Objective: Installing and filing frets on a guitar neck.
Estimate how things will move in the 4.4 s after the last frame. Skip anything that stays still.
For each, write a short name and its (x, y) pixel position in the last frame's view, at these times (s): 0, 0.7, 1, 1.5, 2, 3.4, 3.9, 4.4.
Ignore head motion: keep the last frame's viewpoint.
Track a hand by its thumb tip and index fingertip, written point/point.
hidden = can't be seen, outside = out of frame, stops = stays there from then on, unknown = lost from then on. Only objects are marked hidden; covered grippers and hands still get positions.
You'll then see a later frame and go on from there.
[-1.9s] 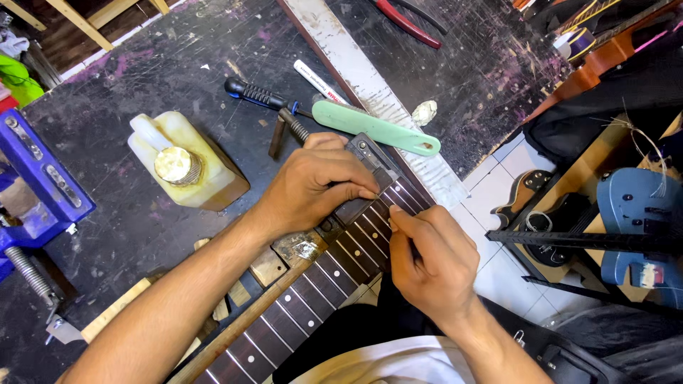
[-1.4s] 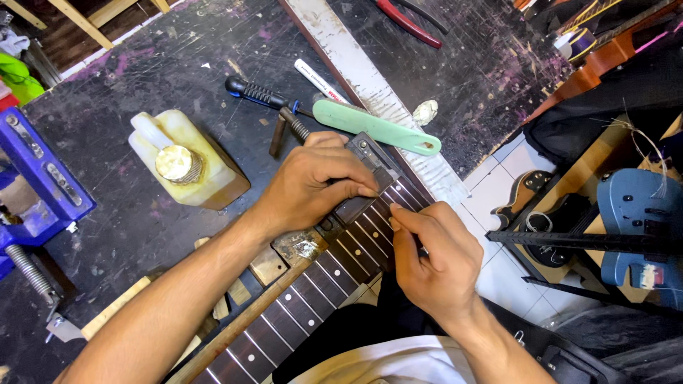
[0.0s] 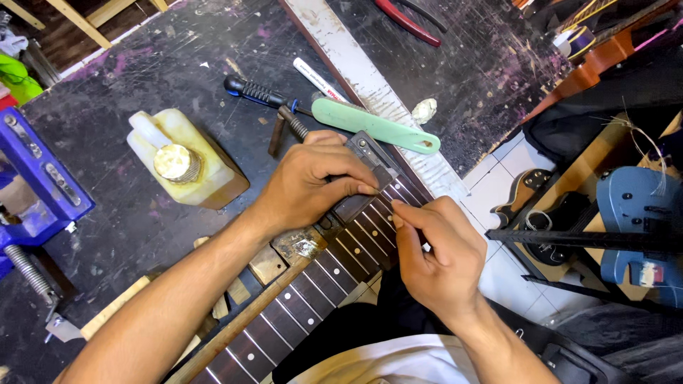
small thin metal fret file: (386, 199) (385, 200) (382, 200) (390, 204) (389, 204) (393, 206) stops
left hand: (373, 184)/(374, 190) (372, 183)/(373, 189) (372, 185)/(372, 190) (379, 190)/(378, 195) (378, 191)/(379, 195) (381, 193)/(380, 198) (381, 196)/(377, 201) (388, 195)/(386, 204)

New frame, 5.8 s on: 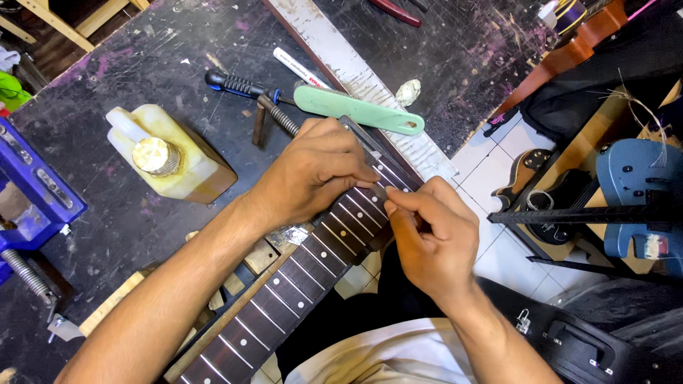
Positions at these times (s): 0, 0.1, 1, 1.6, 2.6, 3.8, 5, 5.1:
small thin metal fret file: (381, 190) (381, 189) (381, 192) (386, 196) (387, 199) (393, 202) stops
left hand: (369, 175)/(377, 180) (369, 176)/(376, 181) (366, 181)/(373, 187) (373, 185)/(379, 189) (377, 191)/(382, 193) (387, 198)/(388, 198) (384, 198)/(391, 199) (380, 194)/(390, 201)
right hand: (395, 200)/(386, 194) (394, 199)/(386, 193) (399, 203)/(389, 196) (398, 207)/(394, 198) (402, 211)/(393, 205) (406, 214)/(400, 210) (409, 219)/(404, 210) (410, 218)/(404, 209)

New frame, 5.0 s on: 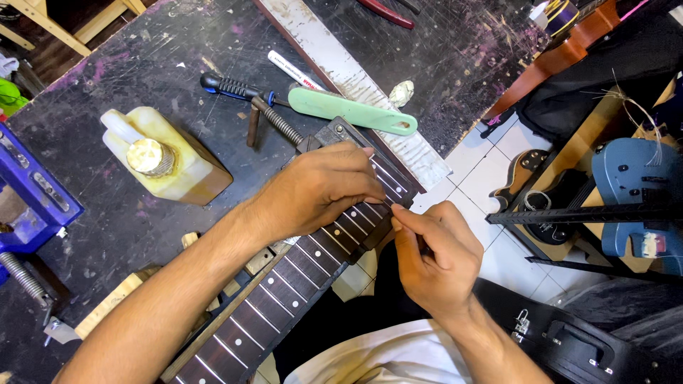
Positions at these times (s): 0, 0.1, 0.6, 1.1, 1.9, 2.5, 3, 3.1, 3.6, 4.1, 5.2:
small thin metal fret file: (388, 204) (388, 204) (390, 200) (389, 202) (386, 203) (385, 199) (381, 197) (381, 197) (377, 201) (380, 197) (378, 195)
left hand: (377, 197)/(384, 198) (373, 193)/(383, 199) (374, 190)/(386, 197) (383, 198)/(385, 200) (382, 198)/(381, 200) (382, 194)/(382, 196) (374, 188)/(378, 190) stops
right hand: (403, 217)/(397, 209) (404, 217)/(397, 207) (399, 213)/(394, 206) (404, 212)/(395, 207) (404, 213)/(394, 208) (402, 210)/(393, 204) (400, 207)/(389, 202) (400, 207)/(389, 205) (395, 210)/(381, 207) (400, 202)/(386, 200) (396, 203)/(384, 199)

